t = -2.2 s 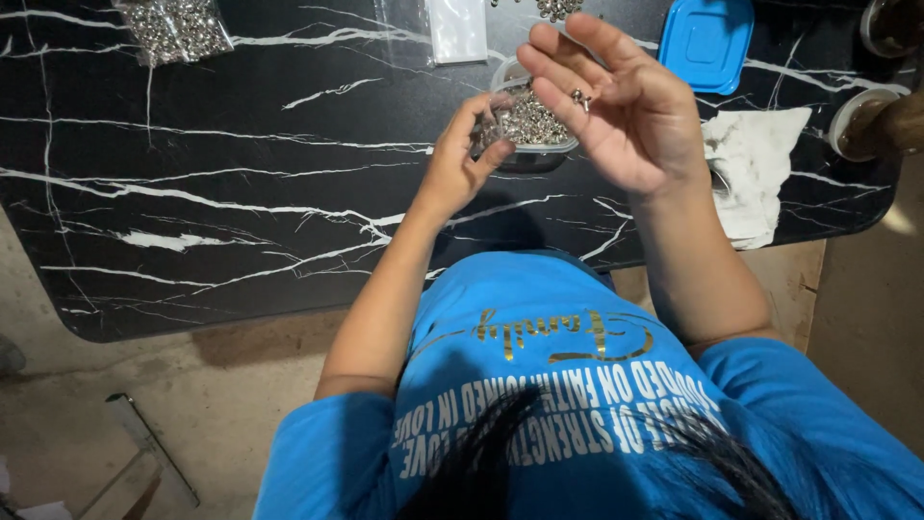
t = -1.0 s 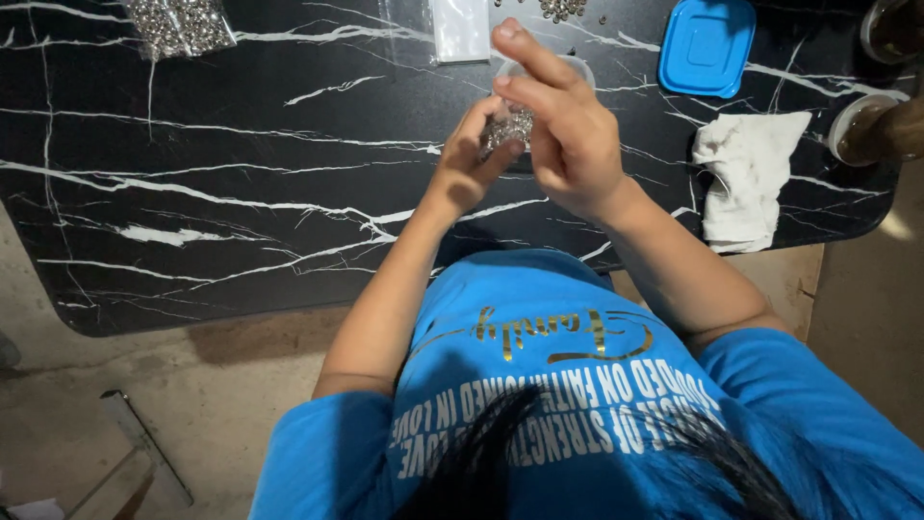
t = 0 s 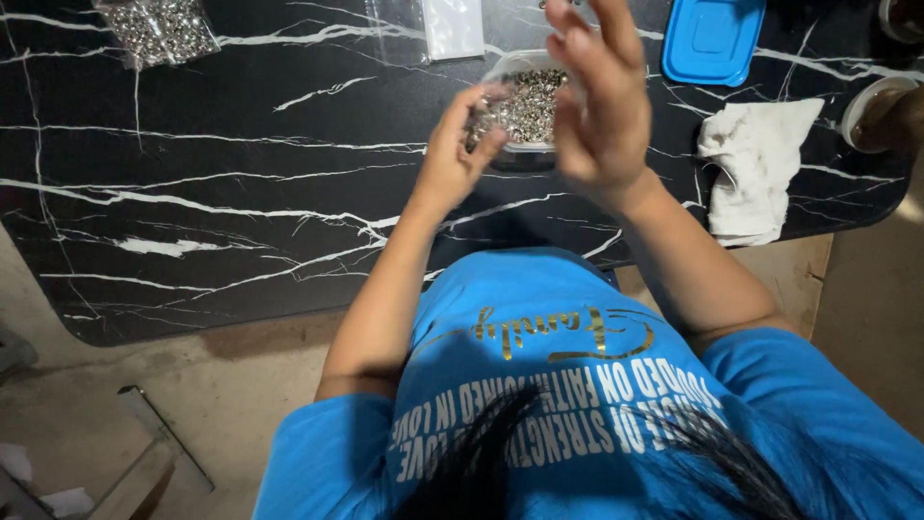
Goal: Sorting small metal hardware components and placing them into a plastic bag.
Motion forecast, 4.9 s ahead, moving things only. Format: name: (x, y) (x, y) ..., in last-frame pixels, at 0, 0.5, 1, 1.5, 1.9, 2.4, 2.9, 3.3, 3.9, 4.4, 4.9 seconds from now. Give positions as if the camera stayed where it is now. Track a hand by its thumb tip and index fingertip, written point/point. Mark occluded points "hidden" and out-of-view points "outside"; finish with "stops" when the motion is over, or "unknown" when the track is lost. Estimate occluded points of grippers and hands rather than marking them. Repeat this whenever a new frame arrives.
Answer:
small clear plastic bag of metal parts: (488, 118) (465, 114) (469, 117) (467, 120) (468, 121) (477, 122) (487, 124) (493, 124) (504, 122) (511, 123) (522, 105)
handful of small metal rivets: hidden hidden hidden (558, 98) (569, 109) (551, 93) (571, 102) (569, 117) (576, 116) (582, 115) (648, 87)
left hand: (508, 132)/(498, 92) (484, 132)/(471, 89) (488, 136)/(478, 96) (489, 137)/(479, 97) (491, 136)/(479, 96) (505, 140)/(491, 93) (512, 141)/(491, 93) (515, 142)/(495, 94) (519, 143)/(499, 94) (527, 148)/(511, 102) (542, 112)/(524, 76)
right hand: (570, 97)/(573, 41) (504, 152)/(510, 120) (513, 102)/(522, 109) (551, 55)/(541, 75) (551, 75)/(540, 77) (561, 87)/(555, 86) (568, 82)/(534, 71) (563, 94)/(537, 87) (543, 116)/(517, 92) (545, 109)/(524, 90) (645, 63)/(613, 44)

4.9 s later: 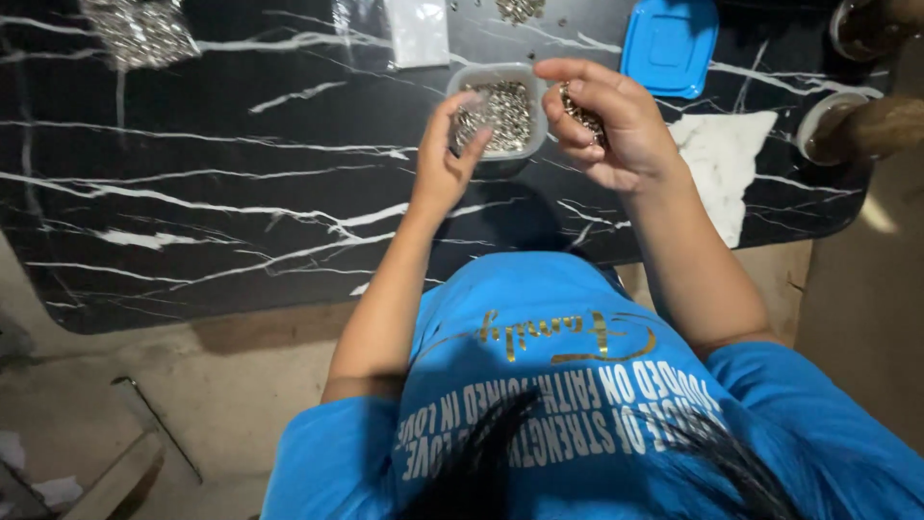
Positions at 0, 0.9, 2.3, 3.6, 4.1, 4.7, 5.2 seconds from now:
small clear plastic bag of metal parts: (471, 124) (516, 119) (490, 141) (520, 120) (518, 116) stops
handful of small metal rivets: (580, 113) (585, 93) hidden hidden (600, 114) (603, 104) (598, 97)
left hand: (490, 132)/(472, 96) (530, 132)/(510, 90) (514, 147)/(489, 113) (540, 131)/(517, 89) (533, 128)/(515, 90) (529, 127)/(510, 87) (529, 128)/(506, 92)
right hand: (576, 90)/(545, 71) (559, 100)/(558, 91) (578, 71)/(558, 93) (560, 101)/(543, 96) (595, 81)/(564, 75) (597, 77)/(565, 64) (578, 71)/(565, 70)

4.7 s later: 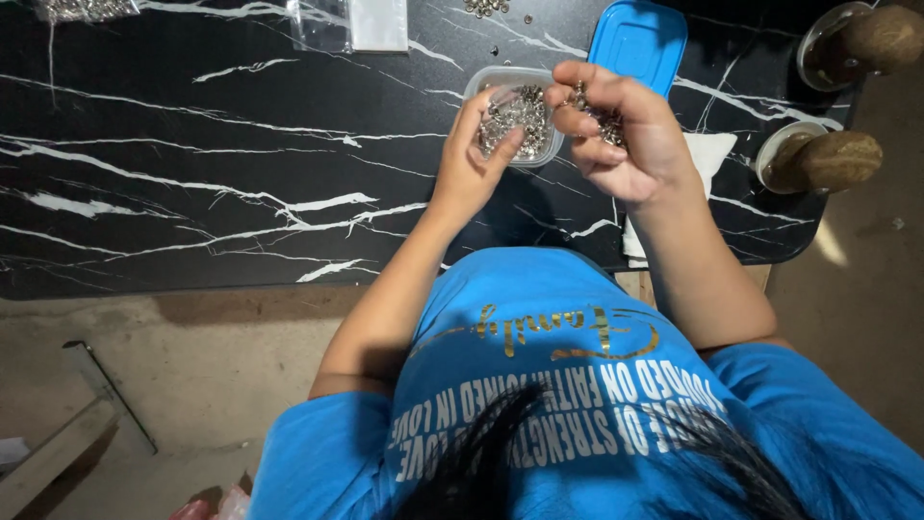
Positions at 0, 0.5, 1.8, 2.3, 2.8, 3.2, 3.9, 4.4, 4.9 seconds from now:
handful of small metal rivets: (598, 117) (595, 110) (586, 128) (579, 127) (598, 123) (597, 131) (575, 152) (584, 147) (590, 138)
right hand: (594, 89)/(564, 73) (577, 81)/(564, 79) (577, 98)/(546, 84) (544, 122)/(536, 102) (595, 84)/(557, 80) (581, 97)/(563, 96) (548, 116)/(518, 90) (573, 94)/(557, 86) (544, 120)/(520, 92)

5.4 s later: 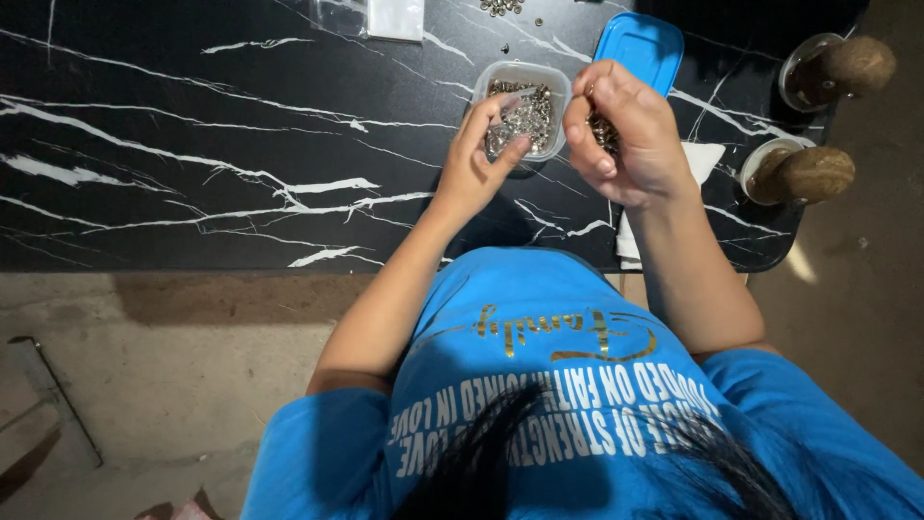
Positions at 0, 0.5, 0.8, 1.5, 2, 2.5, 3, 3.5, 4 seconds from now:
right hand: (607, 81)/(583, 89) (552, 122)/(534, 98) (608, 81)/(552, 70) (550, 119)/(532, 106) (601, 93)/(563, 71) (553, 123)/(528, 99) (588, 100)/(575, 84) (611, 86)/(594, 91) (598, 93)/(578, 97)

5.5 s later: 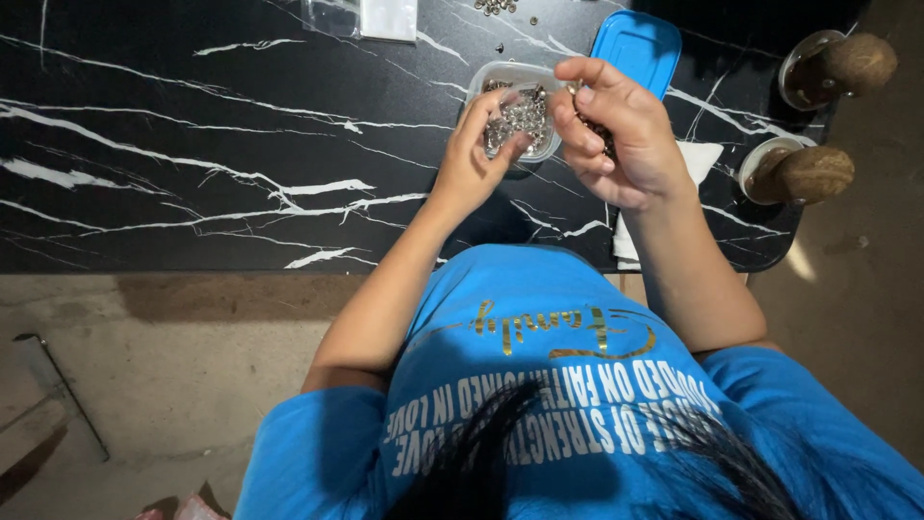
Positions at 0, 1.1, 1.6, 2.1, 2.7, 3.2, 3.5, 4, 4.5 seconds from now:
small clear plastic bag of metal parts: (513, 121) (515, 120) (526, 122) (532, 115) (540, 99) (554, 67) (554, 25) outside outside
handful of small metal rivets: (595, 126) (599, 132) (620, 123) (643, 114) hidden hidden hidden outside outside
left hand: (526, 140)/(513, 93) (536, 136)/(520, 84) (549, 134)/(530, 82) (553, 126)/(537, 72) (571, 112)/(559, 60) (587, 80)/(581, 32) (582, 50)/outside outside outside
right hand: (585, 93)/(567, 74) (606, 86)/(592, 77) (591, 106)/(577, 96) (643, 80)/(623, 59) (668, 43)/(641, 42) (651, 10)/outside outside outside outside

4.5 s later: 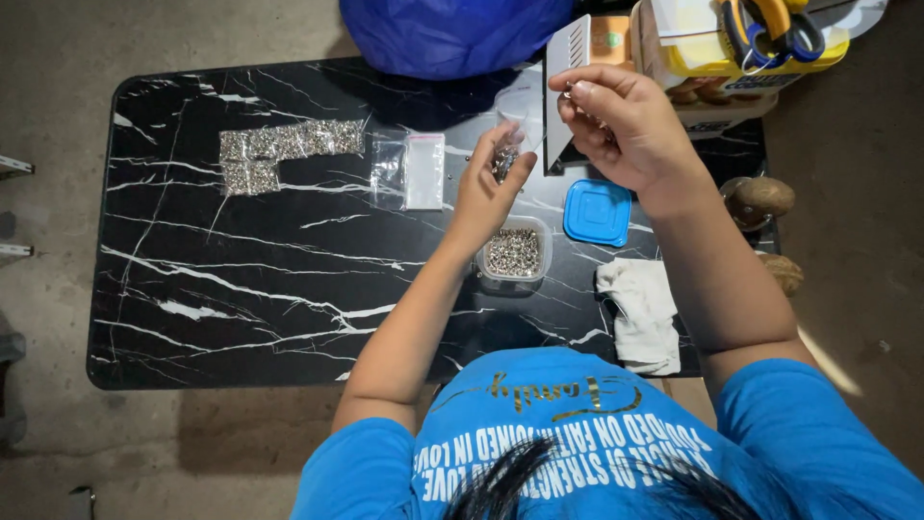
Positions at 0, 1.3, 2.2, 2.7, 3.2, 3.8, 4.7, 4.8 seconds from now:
handful of small metal rivets: (585, 111) (555, 102) (584, 106) (597, 108) (593, 115) hidden hidden hidden
right hand: (581, 90)/(561, 84) (566, 100)/(541, 85) (549, 91)/(527, 69) (598, 60)/(581, 57) (577, 75)/(556, 57) (548, 78)/(529, 76) (544, 95)/(519, 78) (542, 94)/(520, 74)

